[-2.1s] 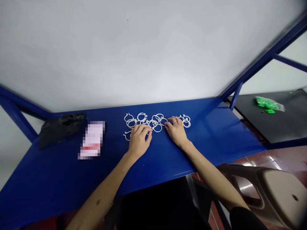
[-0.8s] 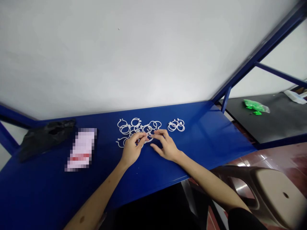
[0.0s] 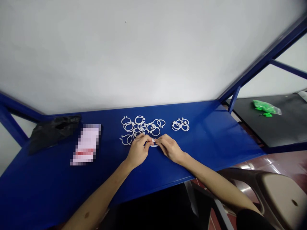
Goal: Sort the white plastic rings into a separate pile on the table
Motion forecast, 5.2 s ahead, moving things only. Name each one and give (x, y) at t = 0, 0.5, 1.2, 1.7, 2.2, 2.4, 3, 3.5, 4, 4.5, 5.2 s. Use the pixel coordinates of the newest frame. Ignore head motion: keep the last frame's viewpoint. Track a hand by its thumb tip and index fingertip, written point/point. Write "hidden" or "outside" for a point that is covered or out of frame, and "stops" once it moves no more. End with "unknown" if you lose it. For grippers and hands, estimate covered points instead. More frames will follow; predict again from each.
white plastic ring: (154, 143) (185, 124) hidden hidden hidden hidden hidden hidden hidden hidden hidden
white plastic ring: (162, 123) (162, 123) (162, 123) (167, 124) (167, 125) (162, 130) (163, 131) (159, 136) (156, 140) (157, 142) (181, 125)
left hand: (150, 140)/(152, 144) (150, 137)/(153, 134) (151, 138)/(153, 136) (152, 138)/(154, 138) (152, 139)/(154, 138) (154, 140)/(155, 136) (151, 138)/(152, 137) (153, 139)/(155, 135) (154, 138)/(154, 139) (153, 140)/(153, 143) (153, 141)/(154, 142)
right hand: (158, 144)/(154, 144) (184, 120)/(182, 119) (166, 127)/(163, 124) (167, 128)/(166, 127) (167, 130)/(167, 120) (164, 134)/(162, 124) (162, 136)/(162, 125) (160, 140)/(158, 134) (159, 140)/(154, 138) (159, 144)/(153, 141) (179, 122)/(179, 120)

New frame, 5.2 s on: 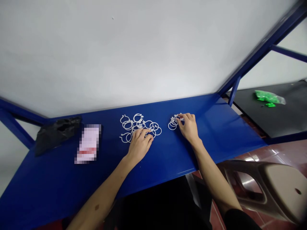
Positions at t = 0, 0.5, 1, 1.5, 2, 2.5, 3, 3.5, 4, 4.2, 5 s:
white plastic ring: (157, 131) (158, 136) (155, 137) (162, 132) (179, 121) hidden hidden hidden hidden hidden hidden
white plastic ring: hidden hidden hidden hidden (154, 133) (152, 132) (157, 136) (158, 136) (154, 137) (153, 135) (155, 139)
left hand: (152, 138)/(153, 139) (152, 138)/(157, 139) (152, 135)/(152, 134) (155, 137)/(156, 133) (152, 137)/(153, 136) (147, 134)/(150, 137) (153, 139)/(155, 134) (145, 134)/(147, 130) (151, 135)/(152, 134) (150, 133)/(151, 132) (154, 138)/(156, 139)
right hand: (177, 118)/(177, 115) (160, 132)/(158, 126) (157, 136)/(156, 136) (163, 131)/(158, 131) (179, 122)/(177, 122) (172, 124)/(171, 121) (159, 133)/(157, 130) (160, 133)/(159, 133) (158, 137)/(156, 136) (157, 137)/(156, 133) (163, 140)/(154, 140)

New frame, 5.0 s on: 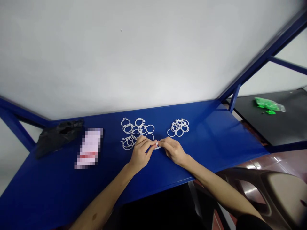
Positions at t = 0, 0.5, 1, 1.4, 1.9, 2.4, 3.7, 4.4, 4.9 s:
white plastic ring: (157, 145) (157, 145) (179, 128) hidden hidden hidden hidden hidden hidden
white plastic ring: (150, 137) (150, 137) (150, 137) (153, 138) (158, 138) (156, 144) (186, 127) hidden hidden
white plastic ring: (150, 129) (150, 129) (150, 129) (150, 129) (150, 129) (150, 129) (155, 132) (152, 136) (150, 140)
left hand: (156, 144)/(158, 144) (156, 144)/(158, 143) (155, 143)/(155, 140) (153, 142)/(154, 143) (154, 143)/(158, 142) (154, 141)/(155, 141) (154, 137)/(155, 137) (149, 136)/(149, 132) (147, 138)/(149, 138)
right hand: (165, 146)/(156, 145) (163, 146)/(154, 144) (178, 124)/(175, 123) (179, 125)/(177, 121) (163, 138)/(161, 134) (159, 144)/(157, 144) (183, 125)/(182, 124) (155, 134)/(155, 133) (155, 140)/(149, 140)

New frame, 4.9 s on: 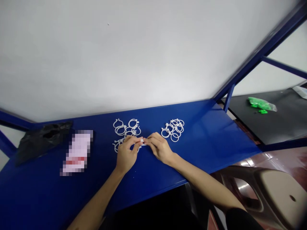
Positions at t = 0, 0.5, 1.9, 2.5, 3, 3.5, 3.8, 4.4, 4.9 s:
white plastic ring: (143, 142) (180, 124) hidden hidden hidden hidden hidden hidden hidden
white plastic ring: hidden (137, 131) (144, 142) (166, 127) (175, 125) hidden hidden hidden hidden
left hand: (140, 140)/(143, 140) (139, 138)/(140, 131) (141, 138)/(142, 137) (139, 136)/(142, 133) (139, 137)/(142, 135) (138, 131)/(139, 127) (139, 124)/(138, 125) (135, 128)/(137, 126) (134, 127)/(135, 128)
right hand: (148, 142)/(143, 142) (174, 122)/(171, 122) (147, 141)/(145, 141) (166, 124)/(163, 124) (173, 127)/(171, 127) (171, 125)/(168, 122) (156, 136)/(153, 134) (151, 142)/(148, 140) (153, 140)/(150, 139)

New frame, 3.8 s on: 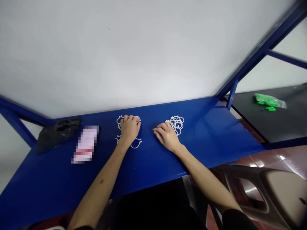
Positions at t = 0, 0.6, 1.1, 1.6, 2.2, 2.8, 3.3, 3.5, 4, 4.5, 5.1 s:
white plastic ring: hidden (135, 123) (133, 123) (148, 136) (155, 131) (171, 124) hidden hidden hidden hidden hidden
white plastic ring: hidden hidden (136, 122) (136, 122) (136, 122) (138, 125) (144, 133) (145, 134) (146, 137) (169, 119) hidden
left hand: (140, 121)/(140, 122) (137, 125)/(139, 123) (136, 123)/(136, 124) (146, 136)/(147, 135) (146, 133)/(147, 129) (142, 127)/(144, 128) (145, 132)/(146, 132) (146, 133)/(148, 131) (147, 135)/(151, 136) (133, 131)/(134, 128) (133, 127)/(134, 125)
right hand: (156, 132)/(152, 130) (150, 137)/(148, 136) (152, 135)/(150, 135) (152, 137)/(150, 135) (157, 130)/(154, 129) (168, 120)/(167, 121) (152, 136)/(149, 129) (153, 135)/(150, 132) (152, 139)/(145, 139) (170, 117)/(168, 118) (155, 124)/(153, 120)

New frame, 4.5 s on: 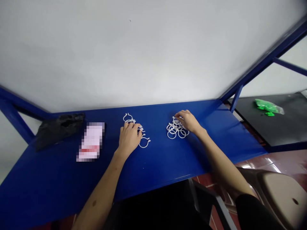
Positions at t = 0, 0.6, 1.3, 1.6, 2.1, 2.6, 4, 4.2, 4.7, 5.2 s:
white plastic ring: hidden (141, 125) (154, 133) (154, 135) (178, 121) (178, 122) hidden hidden hidden hidden
white plastic ring: (144, 142) (144, 142) (144, 142) (144, 142) (144, 142) (148, 139) (185, 131) (182, 132) (178, 135) hidden
white plastic ring: hidden hidden hidden hidden hidden hidden hidden hidden (142, 129) (148, 129)
left hand: (140, 130)/(141, 126) (141, 125)/(143, 124) (152, 130)/(153, 131) (152, 132)/(153, 134) (143, 140)/(149, 136) (149, 135)/(148, 137) (143, 130)/(142, 127) (143, 130)/(142, 130) (142, 129)/(140, 130) (146, 125)/(147, 123)
right hand: (177, 117)/(175, 118) (164, 123)/(162, 119) (158, 133)/(155, 132) (158, 136)/(153, 134) (176, 118)/(173, 116) (175, 119)/(173, 118) (184, 128)/(182, 127) (180, 130)/(179, 129) (182, 127)/(180, 125) (152, 130)/(151, 126)

